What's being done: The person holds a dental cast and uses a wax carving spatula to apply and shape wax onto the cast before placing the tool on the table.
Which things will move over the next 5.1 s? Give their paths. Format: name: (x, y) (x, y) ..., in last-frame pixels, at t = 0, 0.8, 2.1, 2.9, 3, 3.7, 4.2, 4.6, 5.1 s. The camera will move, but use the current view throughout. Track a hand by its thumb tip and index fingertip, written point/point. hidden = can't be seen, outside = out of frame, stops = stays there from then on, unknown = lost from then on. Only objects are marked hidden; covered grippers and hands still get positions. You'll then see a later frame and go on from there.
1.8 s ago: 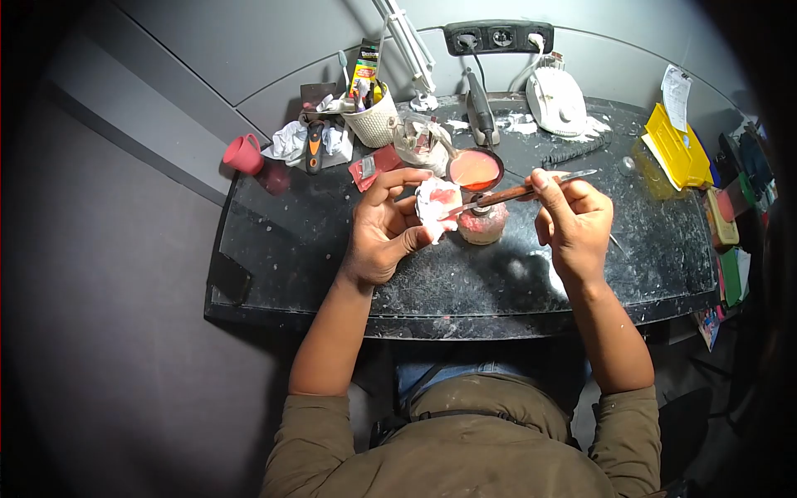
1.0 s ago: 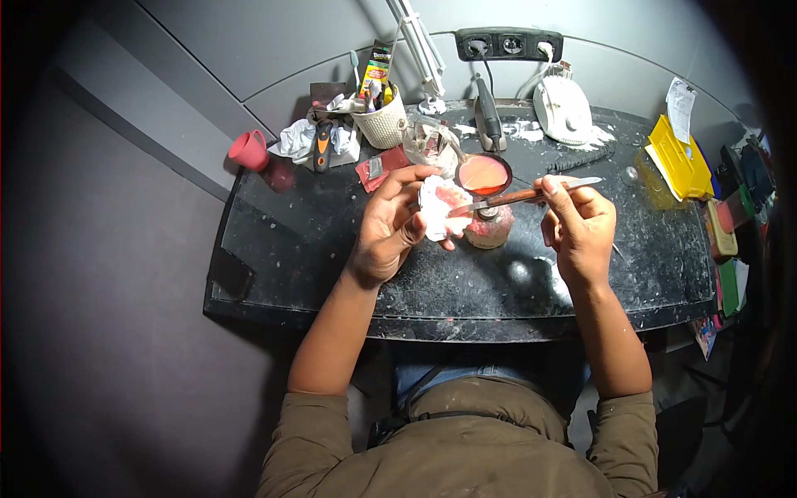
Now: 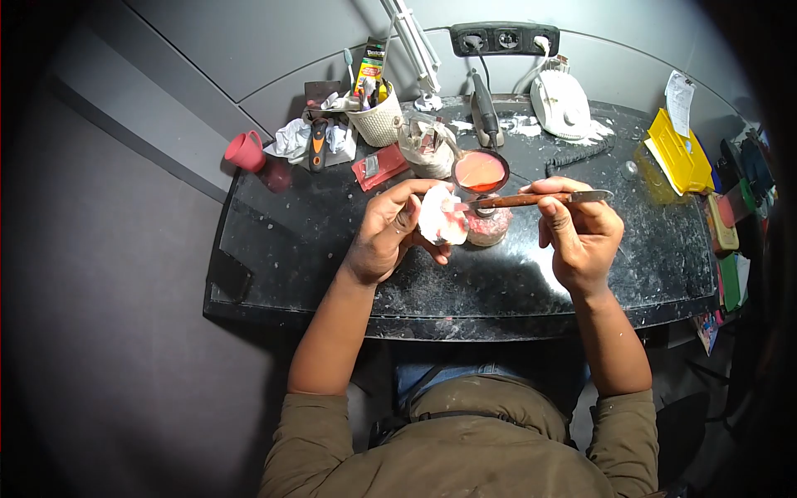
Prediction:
white dental cast with pink wax: (443, 215) (432, 215) (425, 222) (426, 222) (427, 224) (429, 223) (425, 222) (418, 215) (415, 212)
wooden-handled wax spatula: (533, 199) (537, 201) (542, 198) (536, 202) (522, 218) (478, 256) (476, 253) (481, 248) (476, 240)
left hand: (412, 200)/(447, 189) (403, 181)/(446, 197) (414, 188)/(438, 222) (420, 192)/(437, 224) (423, 194)/(437, 225) (424, 194)/(439, 224) (412, 186)/(436, 221) (394, 176)/(432, 204) (384, 175)/(431, 196)
right hand: (545, 200)/(540, 194) (557, 199)/(556, 194) (543, 205)/(550, 191) (538, 208)/(546, 196) (521, 221)/(532, 208) (473, 260)/(476, 246) (473, 261)/(476, 246) (476, 258)/(480, 242) (481, 252)/(485, 238)

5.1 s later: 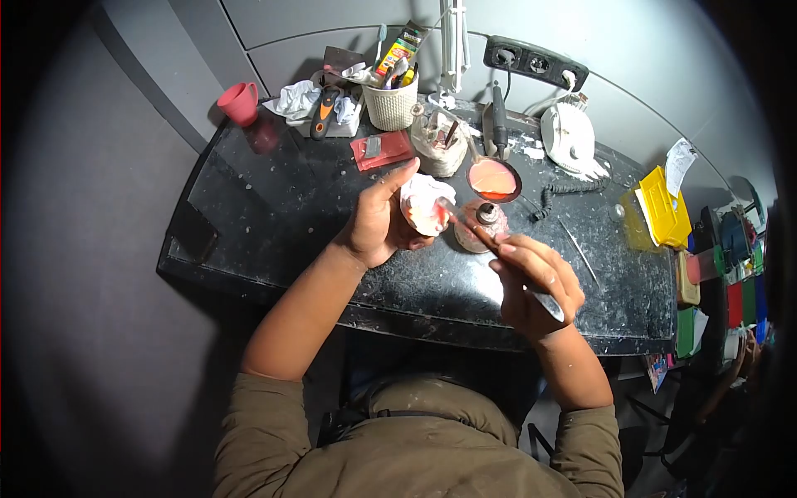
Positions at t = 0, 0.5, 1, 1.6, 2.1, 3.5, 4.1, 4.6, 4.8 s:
white dental cast with pink wax: (427, 204) (430, 202) (431, 200) (444, 211) (447, 212) (432, 209) (436, 215) stops
wooden-handled wax spatula: (494, 247) (501, 251) (484, 258) (504, 251) (503, 254) (562, 222) (542, 217) (534, 218) (533, 220)
left hand: (405, 159)/(446, 192) (401, 160)/(446, 186) (395, 157)/(447, 181) (429, 181)/(446, 203) (442, 203)/(458, 201) (409, 162)/(448, 191) (415, 168)/(448, 199) stops
right hand: (493, 259)/(508, 246) (500, 267)/(516, 257) (484, 279)/(502, 264) (501, 263)/(517, 252) (504, 265)/(518, 256) (565, 218)/(569, 213) (566, 216)/(558, 206) (553, 220)/(547, 210) (553, 222)/(547, 210)

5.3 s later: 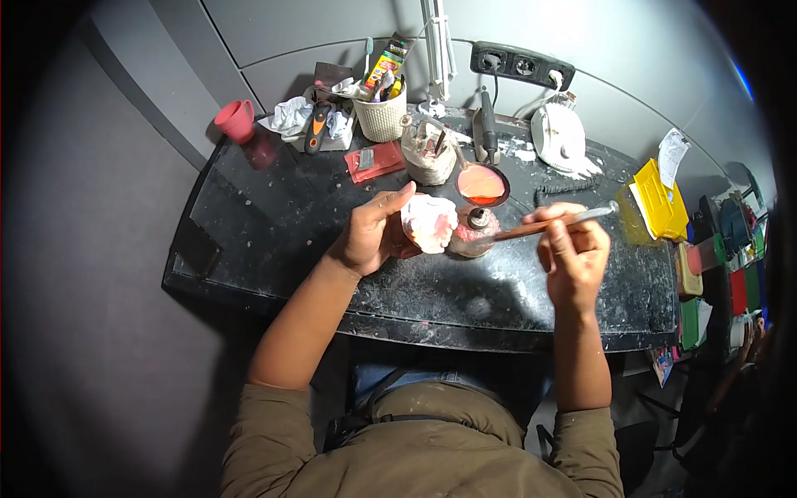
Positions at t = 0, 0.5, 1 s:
white dental cast with pink wax: (428, 223) (458, 283) (506, 288)
wooden-handled wax spatula: (536, 228) (542, 243) (542, 243)
left hand: (404, 178)/(441, 207) (454, 229)/(452, 282) (488, 334)/(487, 304)
right hand: (551, 220)/(544, 218) (520, 279)/(526, 263) (519, 289)/(520, 294)

